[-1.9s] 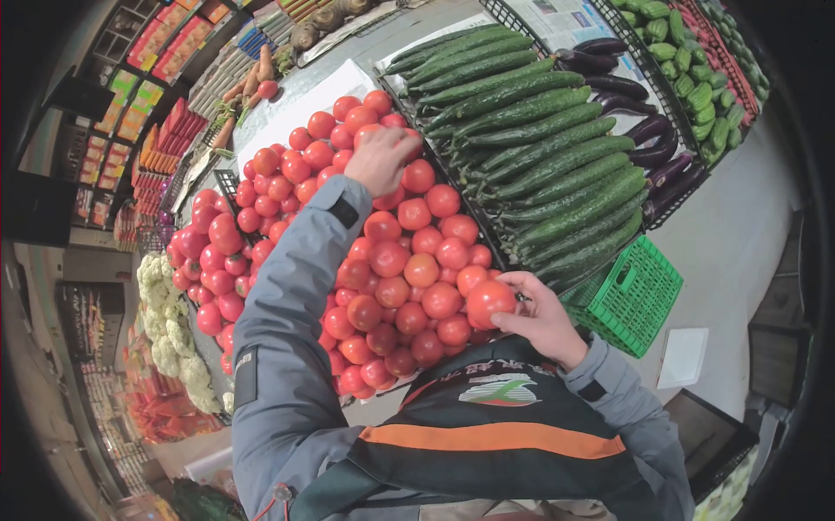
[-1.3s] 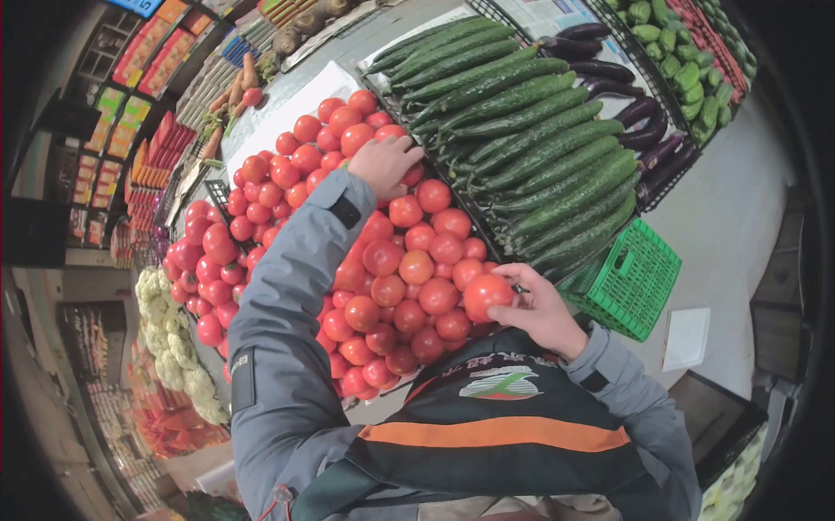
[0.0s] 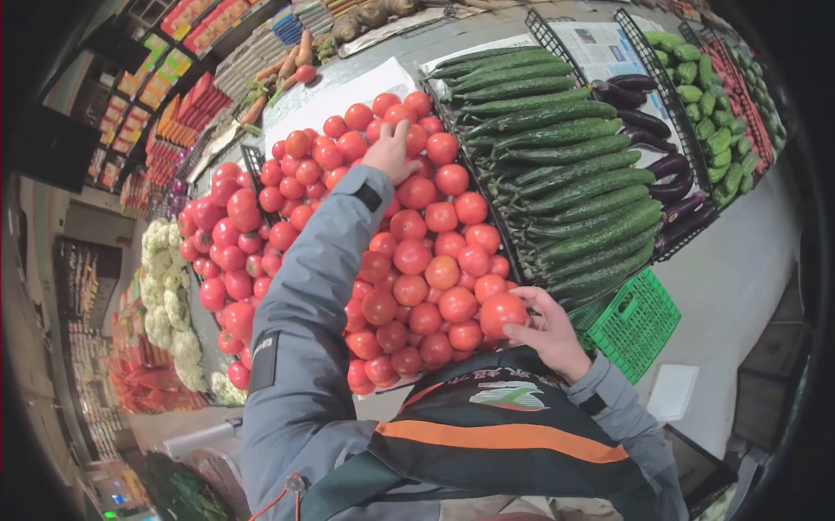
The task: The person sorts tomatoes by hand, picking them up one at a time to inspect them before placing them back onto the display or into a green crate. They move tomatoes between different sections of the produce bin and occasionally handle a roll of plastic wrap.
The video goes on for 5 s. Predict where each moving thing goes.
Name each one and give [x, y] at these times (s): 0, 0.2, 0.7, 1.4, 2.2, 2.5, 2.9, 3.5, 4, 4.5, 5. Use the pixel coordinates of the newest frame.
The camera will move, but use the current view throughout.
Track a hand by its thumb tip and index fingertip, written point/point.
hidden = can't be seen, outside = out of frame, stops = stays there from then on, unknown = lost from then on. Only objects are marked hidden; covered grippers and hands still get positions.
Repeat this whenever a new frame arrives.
large red tomato: [502, 315] [507, 316] [505, 314] [494, 312] [469, 321] [484, 320] [493, 313] [501, 316] [415, 202] [401, 160] [403, 145]
left hand: [417, 163]/[406, 128] [419, 165]/[403, 129] [413, 162]/[405, 126] [288, 171]/[304, 181] [352, 200]/[351, 192] [411, 168]/[406, 137] [424, 158]/[399, 154] [377, 149]/[371, 143] [373, 193]/[366, 162] [390, 187]/[378, 161] [319, 175]/[321, 176]
right hand: [503, 330]/[511, 296] [506, 330]/[513, 298] [506, 327]/[512, 294] [496, 323]/[501, 291] [472, 335]/[476, 303] [485, 334]/[490, 299] [495, 325]/[501, 292] [499, 331]/[503, 298] [421, 231]/[421, 190] [394, 164]/[405, 143] [394, 148]/[409, 132]

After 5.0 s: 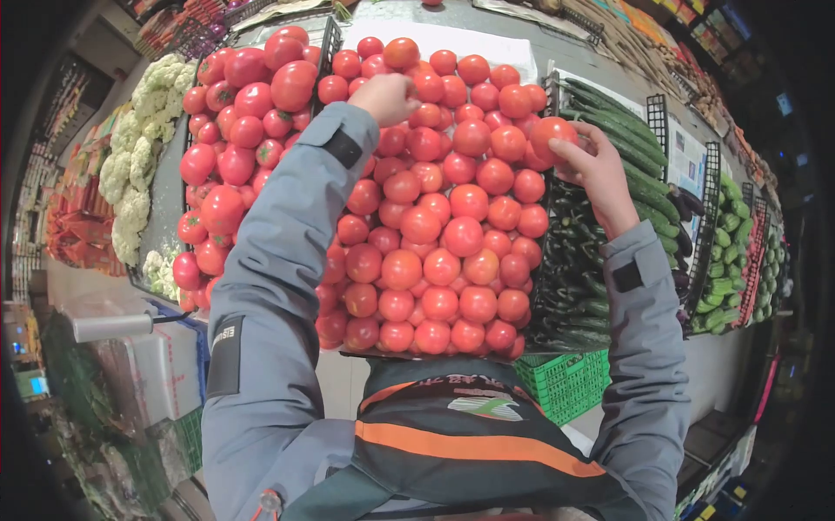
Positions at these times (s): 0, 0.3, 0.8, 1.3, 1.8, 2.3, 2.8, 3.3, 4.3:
large red tomato: [553, 139] [525, 142] [518, 141] [511, 148] [525, 157] [500, 217] [483, 188] [387, 138] [478, 177]
red tomato: [428, 87] [428, 87] [428, 87] [428, 87] [431, 91] [296, 181] [287, 236] [272, 288] [295, 271]
orange-red tomato: hidden hidden hidden hidden hidden [287, 222] [292, 278] [285, 325] [303, 312]
left hand: [423, 97]/[418, 98] [431, 154]/[418, 120] [433, 157]/[441, 132] [446, 108]/[422, 80] [444, 88]/[415, 58] [283, 187]/[297, 159] [280, 249]/[288, 213] [269, 302]/[269, 266] [285, 286]/[292, 252]
right hand: [552, 138]/[560, 130] [527, 142]/[536, 131] [519, 143]/[528, 130] [507, 150]/[518, 135] [520, 160]/[531, 144] [505, 232]/[507, 204] [484, 227]/[495, 204] [382, 148]/[399, 127] [484, 165]/[489, 149]

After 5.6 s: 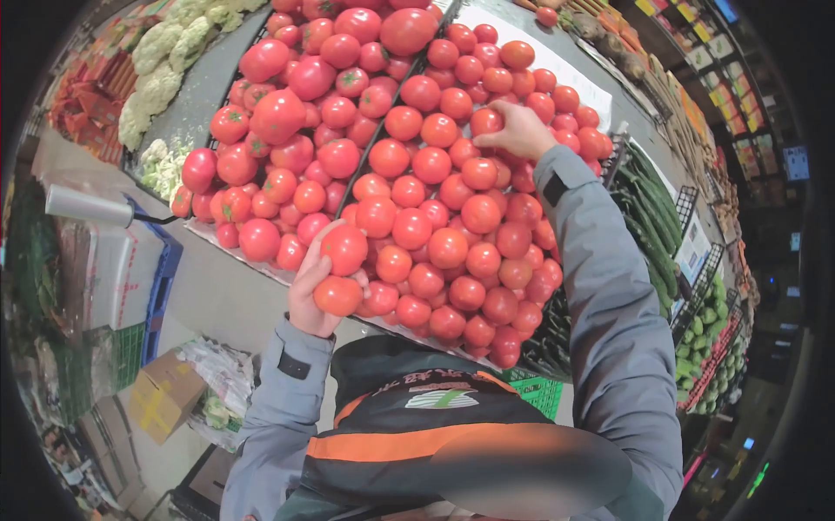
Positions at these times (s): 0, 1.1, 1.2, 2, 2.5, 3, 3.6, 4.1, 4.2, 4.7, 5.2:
large red tomato: [488, 124] [472, 126] stops
red tomato: [343, 249] [352, 247] [346, 251] [362, 244] [378, 242] [377, 245] [368, 251] stops
orange-red tomato: [338, 296] [345, 294] [341, 296] [353, 291] [369, 290] [367, 293] stops
left hand: [326, 251]/[342, 223] [336, 252]/[352, 223] [333, 254]/[349, 225] [347, 252]/[359, 224] [365, 247]/[375, 218] [363, 251]/[375, 218] [354, 256]/[366, 225] stops
right hand: [479, 133]/[492, 112] [474, 140]/[478, 103] [473, 140]/[479, 103] [588, 160]/[600, 137] [603, 176]/[601, 155] [571, 138]/[580, 135] [572, 141]/[580, 140] [570, 136]/[582, 138] [565, 139]/[574, 138] [574, 168]/[574, 164] [544, 172]/[547, 139]

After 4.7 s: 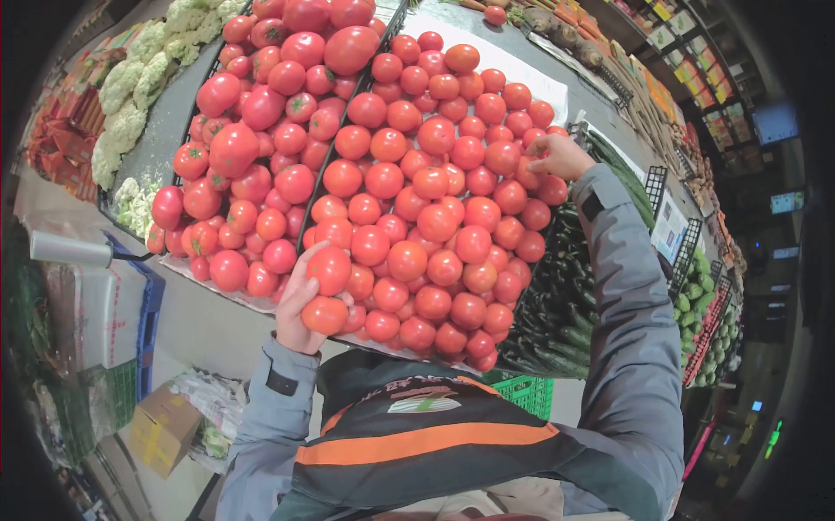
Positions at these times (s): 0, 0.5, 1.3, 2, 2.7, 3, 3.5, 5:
red tomato: [327, 270] [326, 270] [326, 266] [375, 204] [544, 137] [541, 135] [539, 128] hidden
orange-red tomato: [325, 315] [323, 314] [323, 312] [353, 258] [519, 135] [517, 136] [520, 128] hidden
red tomato: hidden hidden hidden [545, 137] [542, 363] [540, 367] [532, 361] [526, 360]
red tomato: hidden hidden hidden hidden [556, 366] [551, 367] [544, 367] [539, 369]
left hand: [315, 277]/[327, 244] [313, 279]/[326, 246] [314, 272]/[327, 240] [359, 212]/[375, 187] [555, 151]/[544, 121] [541, 153]/[539, 134] [550, 143]/[545, 130] [548, 143]/[545, 124]
right hand: [533, 166]/[533, 162] [501, 174]/[502, 141] [534, 144]/[540, 132] [546, 147]/[556, 129] [533, 381]/[552, 347] [531, 384]/[546, 357] [524, 379]/[539, 350] [516, 381]/[529, 350]

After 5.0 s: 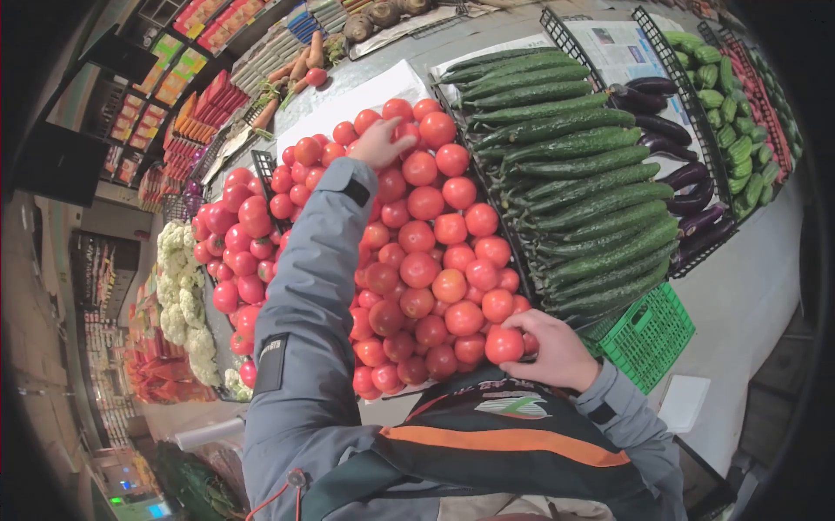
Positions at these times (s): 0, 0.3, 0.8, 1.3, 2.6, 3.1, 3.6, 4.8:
red tomato: [504, 344] [504, 345] [504, 349] [475, 271] [337, 275] [315, 305] [325, 304] [349, 292]
red tomato: [528, 343] [529, 345] [528, 346] hidden [464, 338] [464, 323] [349, 300] [367, 286]
left hand: [405, 135]/[398, 120] [414, 147]/[404, 129] [388, 126]/[391, 123] [459, 280]/[458, 251] [347, 288]/[334, 260] [322, 312]/[307, 296] [325, 317]/[315, 295] [348, 307]/[346, 284]
right hand: [503, 370]/[502, 332] [506, 368]/[507, 332] [504, 370]/[506, 334] [467, 297]/[478, 263] [448, 343]/[451, 328] [447, 337]/[460, 310] [362, 320]/[350, 293] [369, 302]/[362, 271]

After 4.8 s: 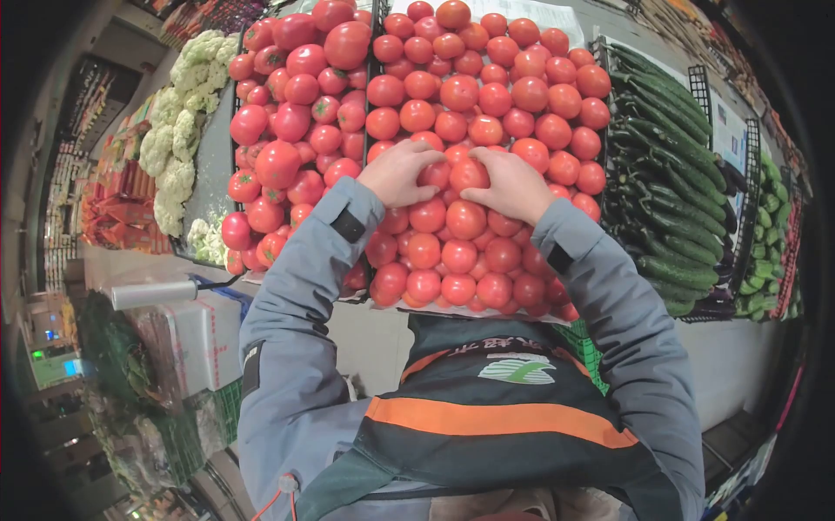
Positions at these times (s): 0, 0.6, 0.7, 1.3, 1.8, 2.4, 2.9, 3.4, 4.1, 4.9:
red tomato: [434, 173] [470, 179] [472, 180] [474, 176] [469, 182] stops
red tomato: [468, 176] [523, 185] [523, 187] [512, 179] [505, 188] [510, 181] stops
left hand: [434, 188]/[444, 162] [461, 185]/[467, 161] [471, 194]/[482, 163] [474, 196]/[483, 162] [479, 147]/[478, 127] [495, 32]/[479, 10] [515, 78]/[498, 53] [459, 49]/[462, 31] [475, 66]/[468, 51] [513, 54]/[506, 46]
right hand: [468, 194]/[470, 158] [525, 191]/[525, 159] [522, 203]/[525, 165] [517, 199]/[495, 166] [519, 202]/[497, 171] [553, 182]/[553, 152] [543, 157]/[540, 135] [556, 167]/[554, 144] [552, 75]/[558, 55] [553, 76]/[561, 64]

